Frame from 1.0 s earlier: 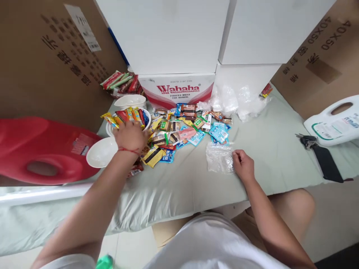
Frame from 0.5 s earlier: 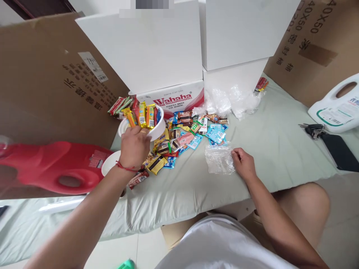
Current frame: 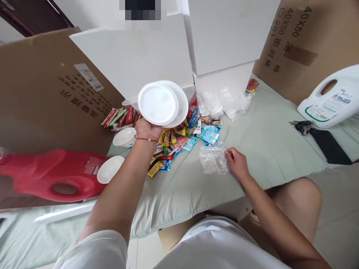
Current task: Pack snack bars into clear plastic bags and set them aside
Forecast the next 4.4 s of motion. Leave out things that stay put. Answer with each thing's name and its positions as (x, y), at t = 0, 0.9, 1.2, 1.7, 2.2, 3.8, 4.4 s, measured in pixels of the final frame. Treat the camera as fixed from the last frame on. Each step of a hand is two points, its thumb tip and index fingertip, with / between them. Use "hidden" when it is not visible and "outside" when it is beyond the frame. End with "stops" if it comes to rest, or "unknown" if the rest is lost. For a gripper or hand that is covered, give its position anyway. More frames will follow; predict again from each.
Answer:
white plastic bowl: (163, 104) (274, 121) (287, 122) (268, 88) stops
pink translucent plastic bowl: (123, 123) (123, 123) (123, 123) (123, 123) (122, 121) (170, 114) (172, 93)
bunch of red and green snack bars: (119, 117) (119, 117) (119, 117) (119, 117) (113, 117) (175, 116) (188, 119)
left hand: (152, 103)/(161, 98) (206, 174)/(210, 167) (201, 178)/(206, 168) (200, 180)/(200, 162) (140, 125)/(137, 123) (163, 121)/(152, 118) (150, 108)/(157, 98)
right hand: (225, 152)/(224, 155) (293, 137)/(293, 134) (272, 125)/(274, 131) (234, 123)/(232, 121) (204, 179)/(196, 173) (207, 174)/(200, 172) (206, 178)/(199, 162)

